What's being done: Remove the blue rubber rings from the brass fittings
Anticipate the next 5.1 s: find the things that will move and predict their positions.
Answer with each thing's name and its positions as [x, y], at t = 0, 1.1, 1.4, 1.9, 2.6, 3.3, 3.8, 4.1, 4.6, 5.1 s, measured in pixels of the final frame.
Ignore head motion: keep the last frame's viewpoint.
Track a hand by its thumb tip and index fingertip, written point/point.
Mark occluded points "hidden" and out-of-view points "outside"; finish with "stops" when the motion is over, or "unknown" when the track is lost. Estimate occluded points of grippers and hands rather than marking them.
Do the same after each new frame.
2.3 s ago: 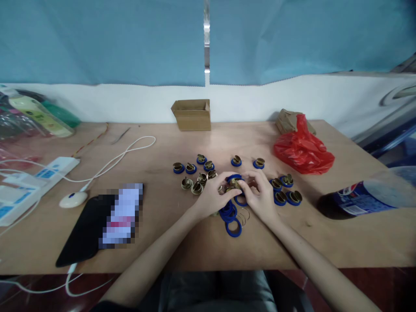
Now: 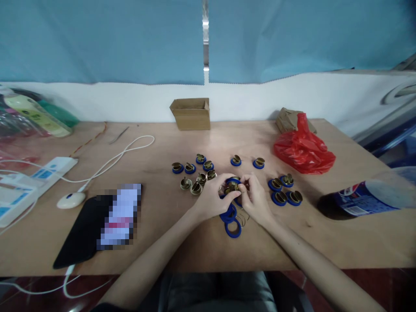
blue rubber ring: [233, 181] [232, 181] [231, 180] [230, 181] [228, 183] [229, 181] [229, 175] [228, 175] stops
brass fitting: [233, 186] [233, 177] [232, 176] [232, 176] [230, 180] [232, 176] [234, 175] [235, 177] stops
left hand: [238, 191]/[237, 179] [232, 185]/[235, 174] [230, 183]/[234, 175] [231, 184]/[234, 176] [230, 185]/[236, 181] [230, 183]/[235, 175] [231, 180]/[233, 166] [232, 179]/[234, 166] [228, 176]/[231, 168] [228, 174]/[230, 168]
right hand: [241, 184]/[241, 186] [239, 182]/[241, 185] [237, 184]/[241, 191] [238, 183]/[242, 191] [236, 184]/[240, 192] [237, 182]/[239, 181] [235, 183]/[239, 178] [233, 184]/[239, 173] [233, 185]/[238, 186] [234, 183]/[239, 186]

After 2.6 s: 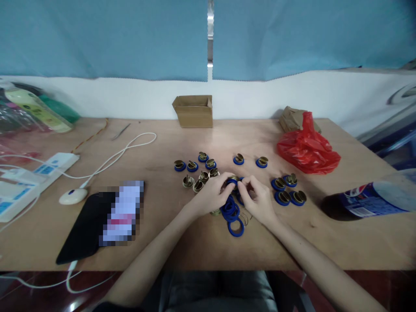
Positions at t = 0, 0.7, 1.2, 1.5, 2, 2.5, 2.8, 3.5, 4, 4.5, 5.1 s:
blue rubber ring: [231, 182] [232, 180] [232, 174] [232, 174] [230, 172] [229, 172] [228, 174] stops
left hand: [234, 184]/[239, 180] [233, 181]/[238, 174] [234, 179]/[237, 165] [235, 178]/[237, 165] [232, 175]/[235, 167] [232, 173]/[233, 167] [231, 176]/[234, 169] [230, 176]/[236, 172] stops
right hand: [240, 183]/[243, 191] [240, 181]/[243, 180] [238, 182]/[242, 177] [237, 183]/[243, 172] [236, 184]/[241, 185] stops

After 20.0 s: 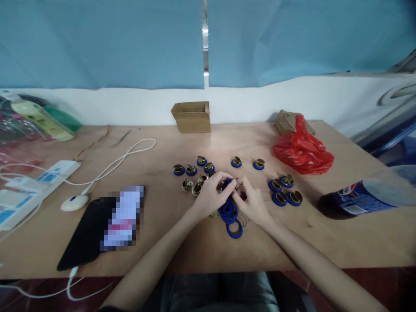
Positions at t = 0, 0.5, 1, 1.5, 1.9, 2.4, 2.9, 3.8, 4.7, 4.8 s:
brass fitting: [237, 184] [237, 183] [237, 183] [237, 183] [237, 183] [236, 183] [236, 182] [237, 180] [245, 175] [244, 175]
left hand: [234, 182]/[234, 180] [234, 183]/[234, 180] [234, 182]/[234, 180] [234, 183]/[234, 180] [234, 183]/[233, 180] [234, 183]/[233, 180] [235, 184]/[234, 181] [231, 181]/[227, 168] [227, 181]/[229, 170] [226, 180]/[228, 169]
right hand: [233, 189]/[236, 190] [233, 189]/[236, 191] [233, 189]/[236, 191] [232, 189]/[236, 190] [233, 189]/[236, 191] [233, 189]/[236, 191] [233, 190]/[236, 190] [234, 185]/[240, 187] [242, 177]/[249, 181] [242, 179]/[249, 182]

